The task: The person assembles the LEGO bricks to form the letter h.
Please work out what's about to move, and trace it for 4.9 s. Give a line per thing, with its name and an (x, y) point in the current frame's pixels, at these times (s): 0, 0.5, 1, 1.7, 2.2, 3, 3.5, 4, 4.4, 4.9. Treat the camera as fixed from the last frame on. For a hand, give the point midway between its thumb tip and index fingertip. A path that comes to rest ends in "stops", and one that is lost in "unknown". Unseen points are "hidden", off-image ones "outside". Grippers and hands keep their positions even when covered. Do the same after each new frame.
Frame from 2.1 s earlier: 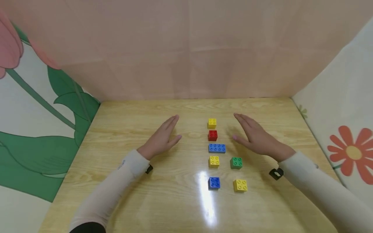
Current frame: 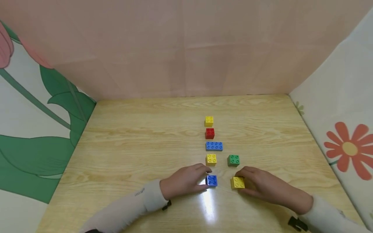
yellow square brick: (238, 183) (235, 181) (225, 179) (213, 176) stops
right hand: (244, 185) (241, 183) (233, 180) (220, 177) (219, 177) (219, 178) stops

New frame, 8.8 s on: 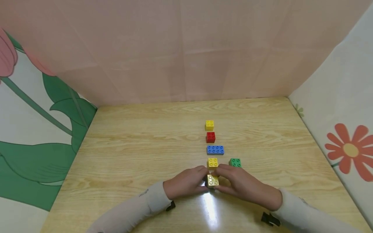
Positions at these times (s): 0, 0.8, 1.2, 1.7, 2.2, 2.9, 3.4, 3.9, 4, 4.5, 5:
blue square brick: hidden hidden hidden hidden hidden (184, 173) (177, 167) (173, 165) (173, 165) (173, 164) hidden
yellow square brick: (213, 181) (213, 181) (213, 181) (208, 180) (199, 175) (183, 165) (176, 159) (171, 157) stops
left hand: (218, 182) (218, 182) (219, 182) (212, 185) (202, 180) (188, 170) (181, 165) (177, 163) (177, 163) (179, 161) (184, 156)
right hand: (219, 183) (219, 183) (220, 183) (221, 181) (226, 175) (234, 169) (239, 166) (242, 165) stops

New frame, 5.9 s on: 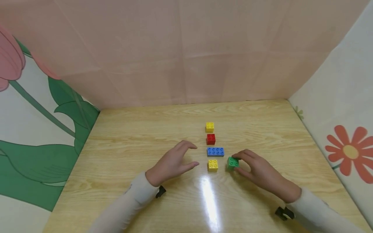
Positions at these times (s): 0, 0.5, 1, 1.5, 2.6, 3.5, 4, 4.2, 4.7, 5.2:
green square brick: (233, 163) (232, 163) (232, 164) (232, 164) (231, 166) (225, 166) (221, 166) (218, 165) (215, 166) (215, 167)
left hand: (205, 157) (214, 163) (217, 165) (218, 167) (219, 166) (218, 169) stops
right hand: (240, 165) (240, 164) (239, 165) (239, 166) (238, 167) (233, 167) (229, 167) (226, 167) (223, 168) (222, 169)

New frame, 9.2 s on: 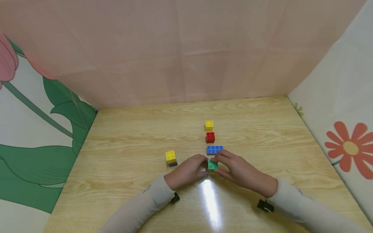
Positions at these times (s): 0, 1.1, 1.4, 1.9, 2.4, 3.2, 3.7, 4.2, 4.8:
blue square brick: (172, 164) (172, 164) (172, 164) (172, 164) (172, 164) (172, 164) (172, 164) (174, 164) (182, 165)
yellow square brick: (171, 156) (171, 156) (171, 156) (171, 156) (171, 156) (171, 156) (171, 156) (173, 156) (181, 157)
left hand: (216, 169) (216, 169) (215, 167) (211, 163) (196, 151) (177, 155) (175, 156) (178, 157) (186, 158)
right hand: (221, 169) (220, 167) (226, 154) (227, 151) stops

